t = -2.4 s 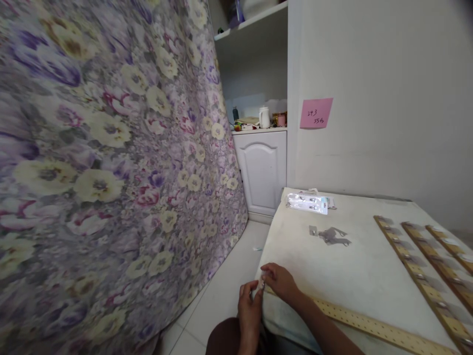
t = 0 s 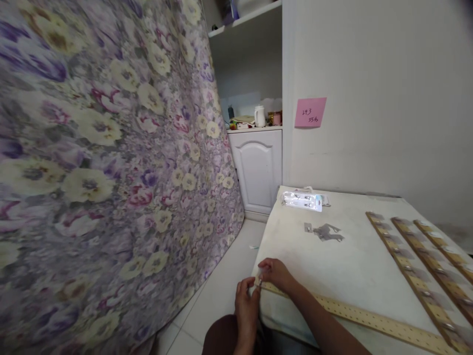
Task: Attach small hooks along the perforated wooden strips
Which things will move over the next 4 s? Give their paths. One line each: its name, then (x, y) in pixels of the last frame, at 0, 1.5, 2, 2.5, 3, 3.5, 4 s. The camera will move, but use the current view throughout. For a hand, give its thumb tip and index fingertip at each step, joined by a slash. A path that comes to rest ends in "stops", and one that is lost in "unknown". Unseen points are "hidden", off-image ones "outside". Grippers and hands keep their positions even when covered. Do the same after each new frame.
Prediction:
clear adhesive hook: (337, 237) (337, 237) (335, 235) (332, 233) (335, 232) (334, 238) (309, 290)
left hand: (258, 286)/(257, 281) (257, 287)/(252, 278) (254, 285)/(251, 275) (253, 286)/(250, 276) (254, 284)/(252, 276) (250, 282)/(245, 270) (288, 305)/(290, 303)
right hand: (262, 278)/(259, 268) (267, 268)/(264, 266) (333, 243)/(328, 236) (341, 234)/(337, 232) (337, 236)/(332, 232) (338, 241)/(336, 243) (304, 286)/(303, 290)

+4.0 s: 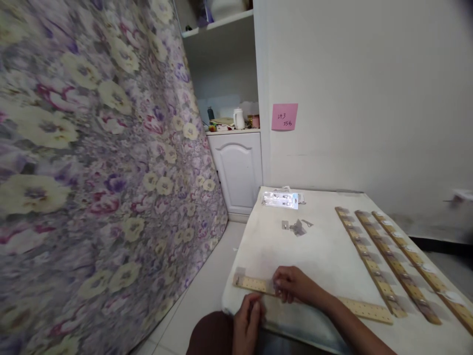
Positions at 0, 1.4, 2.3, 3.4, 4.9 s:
clear adhesive hook: (278, 286) (262, 291) (253, 281) stops
left hand: (260, 303)/(263, 301) (259, 293)/(262, 304) (252, 290)/(255, 300) stops
right hand: (276, 283)/(276, 287) (265, 290)/(264, 283) (256, 276)/(253, 275) stops

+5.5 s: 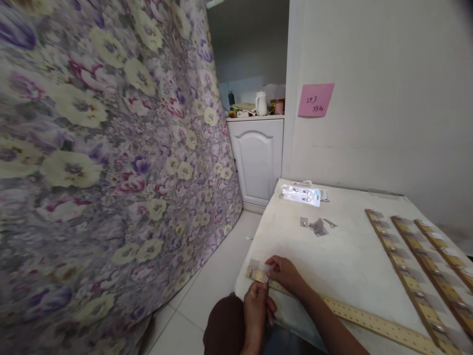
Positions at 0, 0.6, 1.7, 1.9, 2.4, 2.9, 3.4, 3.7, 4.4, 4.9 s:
clear adhesive hook: hidden hidden (319, 227) (319, 227) (322, 244) (318, 255) (309, 259) (305, 259) (306, 275) (308, 280)
clear adhesive hook: hidden hidden hidden hidden (322, 245) (318, 256) (310, 259) (310, 257) (326, 264) (326, 264)
left hand: (265, 281)/(268, 293) (266, 281)/(268, 293) (265, 284)/(269, 296) (266, 282)/(270, 295) (268, 284)/(271, 295) (279, 296)/(281, 308) (313, 265)/(308, 261) (308, 265)/(307, 264) (311, 282)/(305, 268) (305, 291)/(299, 285)
right hand: (270, 275)/(267, 267) (270, 275)/(266, 264) (301, 248)/(296, 246) (324, 244)/(316, 234) (332, 246)/(327, 242) (325, 256)/(323, 254) (318, 262)/(314, 258) (319, 260)/(316, 256) (345, 259)/(339, 254) (314, 278)/(309, 272)

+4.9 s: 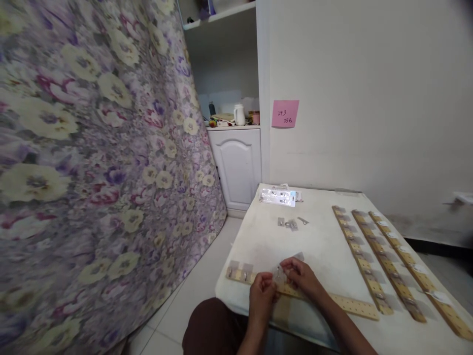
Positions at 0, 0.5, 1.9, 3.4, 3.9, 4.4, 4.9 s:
clear adhesive hook: (279, 273) (276, 277) (269, 288) (261, 279) stops
left hand: (277, 284)/(273, 279) (278, 284)/(271, 277) (270, 293)/(266, 297) (261, 285)/(263, 294) stops
right hand: (285, 271)/(282, 267) (281, 282)/(286, 284) (275, 278)/(271, 275) (263, 272)/(258, 270) (264, 272)/(258, 270) (264, 277)/(259, 270) (265, 279)/(260, 270)

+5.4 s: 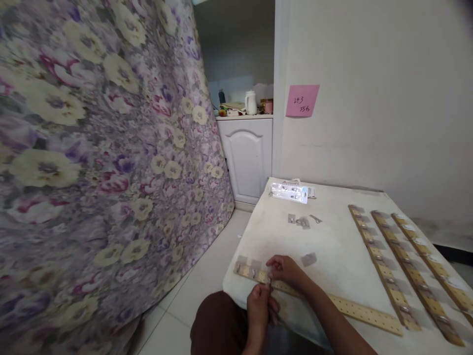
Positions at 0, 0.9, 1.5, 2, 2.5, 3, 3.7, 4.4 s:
clear adhesive hook: (309, 259) (309, 259) (307, 259) (298, 271) (300, 297) (297, 290) (290, 279) (288, 279)
left hand: (268, 281)/(272, 295) (266, 282)/(271, 292) (265, 284)/(271, 295) (288, 291)/(295, 297) (295, 299)/(291, 306) (297, 297)/(293, 306) (290, 289)/(290, 300) (289, 289)/(290, 301)
right hand: (272, 277)/(268, 267) (272, 273)/(267, 265) (317, 258)/(313, 255) (315, 276)/(312, 281) (315, 294)/(309, 296) (303, 285)/(298, 278) (292, 275)/(286, 271) (291, 279)/(285, 270)

